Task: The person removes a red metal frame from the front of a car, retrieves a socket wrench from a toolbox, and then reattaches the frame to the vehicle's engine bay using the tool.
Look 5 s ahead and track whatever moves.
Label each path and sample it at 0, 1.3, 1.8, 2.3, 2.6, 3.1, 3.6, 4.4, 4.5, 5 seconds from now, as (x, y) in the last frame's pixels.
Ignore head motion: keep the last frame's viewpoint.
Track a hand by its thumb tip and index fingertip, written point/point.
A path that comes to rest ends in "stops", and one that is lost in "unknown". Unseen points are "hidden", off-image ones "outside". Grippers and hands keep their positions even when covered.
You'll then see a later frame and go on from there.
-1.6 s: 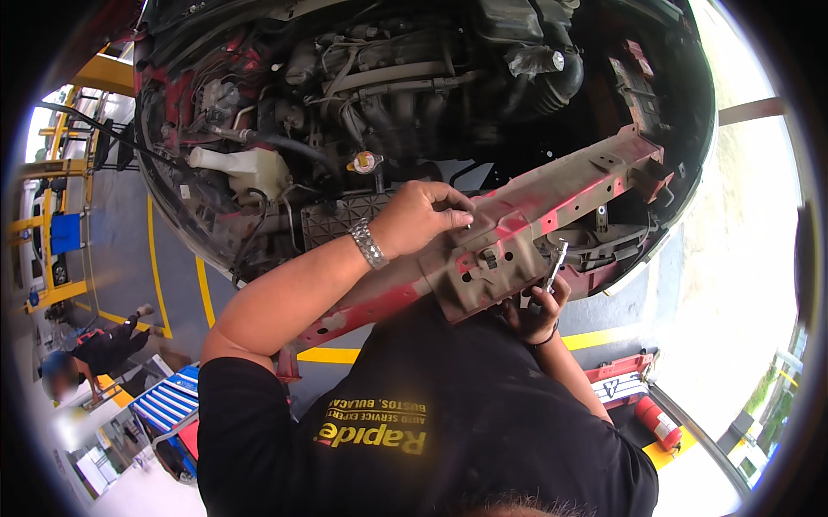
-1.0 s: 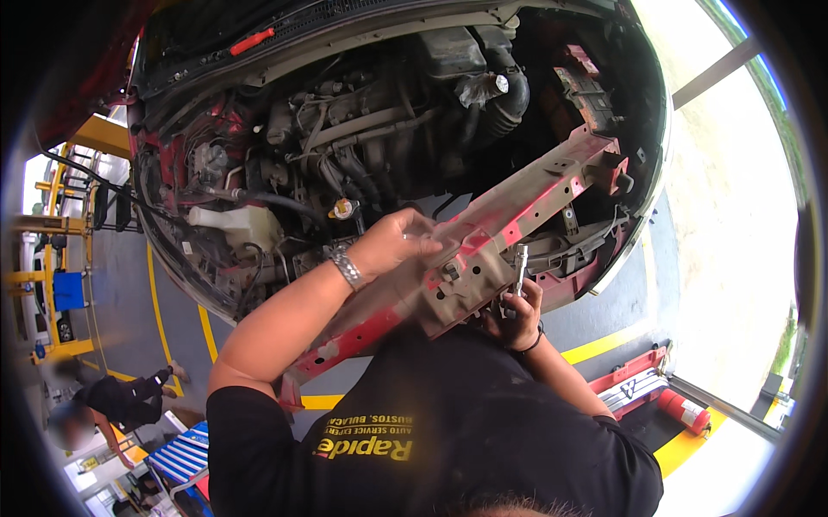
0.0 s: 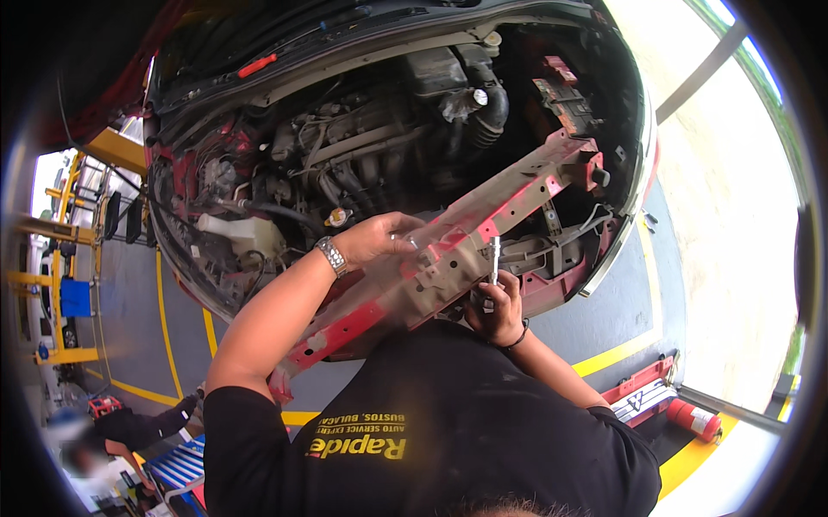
red metal radiator support frame: (440, 258) (414, 260) (409, 263) (411, 262) (410, 263) (414, 258) (399, 261) (415, 258) stops
ratchet wrench: (493, 274) (376, 70) (321, 29) (326, 29) (325, 25) (371, 62) (396, 253) (348, 19) stops
chrome socket extension: (497, 247) hidden hidden hidden hidden (337, 68) (370, 256) (396, 267) (397, 266) (398, 259)
left hand: (411, 247)/(420, 235) (380, 302)/(397, 268) (385, 302)/(399, 266) (385, 301)/(398, 265) (388, 301)/(397, 267) (391, 306)/(380, 269) (384, 291)/(371, 227) (387, 275)/(384, 261) stops
right hand: (467, 305)/(483, 283) (391, 86)/(375, 61) (319, 42)/(306, 35) (323, 46)/(311, 38) (320, 43)/(308, 35) (376, 74)/(358, 61) (408, 258)/(378, 253) (352, 26)/(332, 21) (350, 28)/(331, 25) (371, 19)/(356, 15)

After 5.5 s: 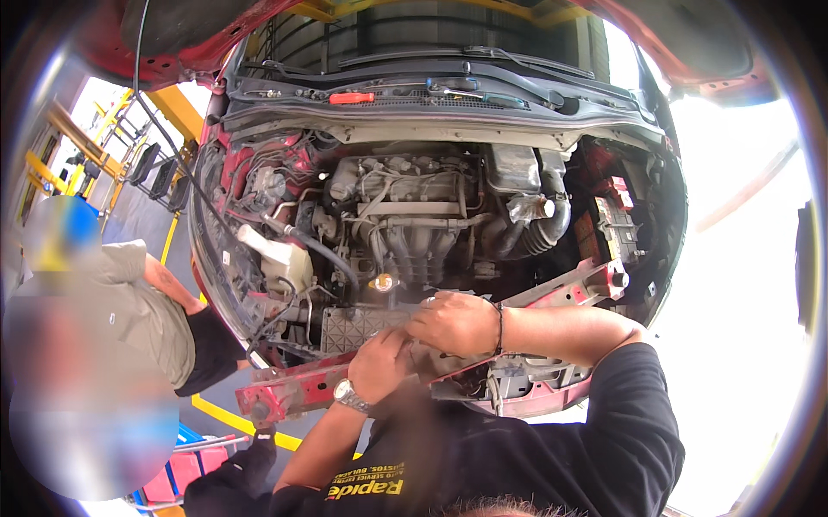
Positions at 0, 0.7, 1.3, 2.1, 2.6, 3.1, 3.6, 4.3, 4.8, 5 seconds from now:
red metal radiator support frame: (446, 355) (450, 345) (450, 347) (449, 342) (461, 340) (532, 376) (537, 409) (538, 441) (514, 435) (519, 437)
chrome socket extension: (414, 331) (504, 83) (503, 93) stops
left hand: (409, 347)/(406, 331) (425, 354)/(412, 325) (422, 360)/(414, 340) (364, 393)/(358, 346) (356, 393)/(359, 348) (411, 430)/(414, 393) (506, 488)/(480, 474) (514, 509)/(484, 497) (505, 503)/(475, 495) (502, 503)/(477, 497)
right hand: (429, 348)/(423, 330) (516, 88)/(515, 81) (533, 101)/(534, 90) (508, 357)/(477, 303) (518, 343)/(484, 302) (583, 360)/(562, 325) (591, 378)/(542, 365) (580, 391)/(569, 383) (556, 426)/(544, 366) (561, 417)/(550, 370)

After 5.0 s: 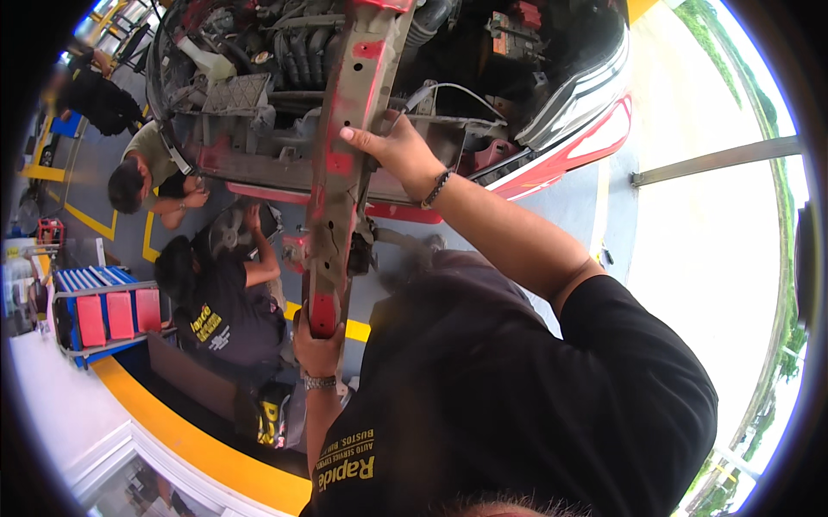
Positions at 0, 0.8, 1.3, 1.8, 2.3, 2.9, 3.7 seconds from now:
red metal radiator support frame: (336, 200) (466, 91) (447, 9) outside outside outside outside
left hand: (338, 327)/(305, 301) (313, 130)/(324, 62) (353, 3)/outside outside outside outside outside
right hand: (344, 133)/(376, 118) (604, 101)/(580, 93) (582, 63)/(566, 54) (547, 19)/(534, 20) outside/(525, 9) outside outside

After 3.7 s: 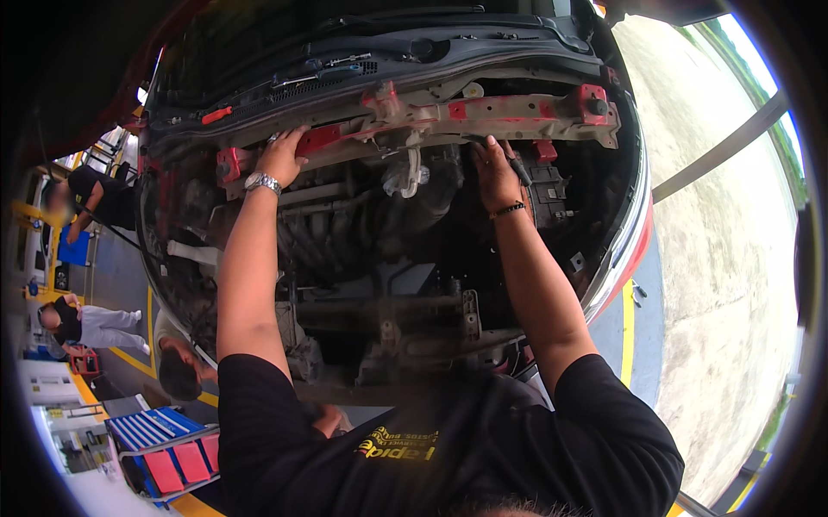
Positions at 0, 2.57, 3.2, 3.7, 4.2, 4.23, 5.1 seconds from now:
left hand: (303, 160)/(307, 126) (420, 409)/(406, 400) (453, 468)/(458, 472) (419, 504)/(407, 502) outside outside outside
right hand: (492, 138)/(492, 128) (477, 379)/(468, 370) (377, 390)/(363, 387) (333, 340)/(335, 320) (339, 326)/(348, 311) (339, 325)/(348, 310) (341, 317)/(353, 300)

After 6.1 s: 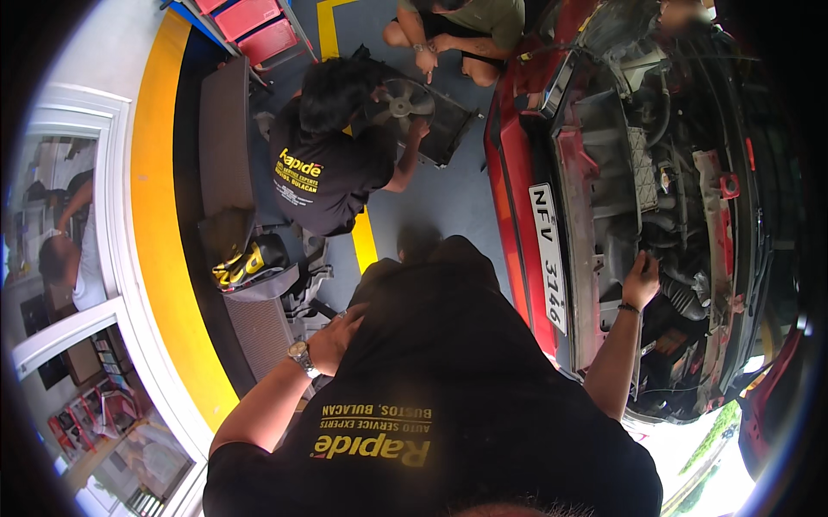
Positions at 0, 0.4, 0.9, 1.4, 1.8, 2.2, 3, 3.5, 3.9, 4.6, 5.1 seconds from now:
left hand: (368, 358)/(373, 313) (368, 362)/(372, 315) (364, 360)/(368, 317) (364, 355)/(370, 315) (361, 350)/(365, 313) (347, 338)/(353, 309) (344, 333)/(353, 307) (347, 337)/(355, 313) (427, 207)/(428, 192) (560, 130)/(553, 123) (555, 127)/(550, 120)
right hand: (643, 252)/(644, 253) (641, 252)/(640, 252) (639, 252)/(640, 253) (640, 252)/(641, 254) (638, 252)/(639, 254) (647, 255)/(639, 254) (625, 247)/(624, 262) (617, 249)/(622, 258) (619, 250)/(626, 252) (616, 251)/(624, 251) (612, 251)/(620, 251)

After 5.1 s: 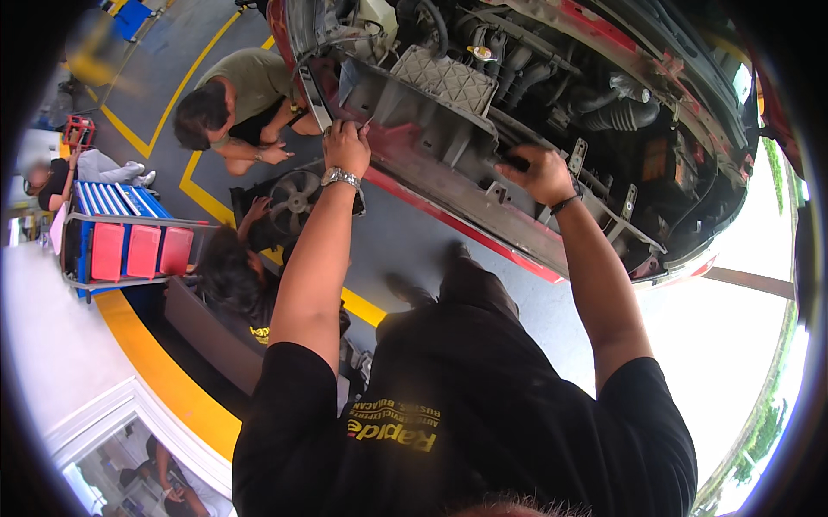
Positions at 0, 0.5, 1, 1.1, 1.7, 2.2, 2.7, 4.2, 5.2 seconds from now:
small metal fastener: (366, 124) (453, 148) (532, 207) (538, 207) hidden hidden hidden hidden hidden
left hand: (364, 128)/(355, 128) (446, 159)/(440, 154) (527, 211)/(531, 200) (532, 214)/(535, 201) (466, 240)/(462, 230) (405, 309)/(396, 309) (405, 315)/(392, 317) (397, 320)/(389, 317) (407, 313)/(399, 310)
right hand: (499, 171)/(513, 157) (495, 176)/(504, 152) (538, 213)/(531, 213) (543, 212)/(537, 212) (660, 158)/(659, 159) (705, 184)/(704, 184) (698, 176)/(696, 176) (705, 171)/(711, 173) (701, 171)/(711, 161)

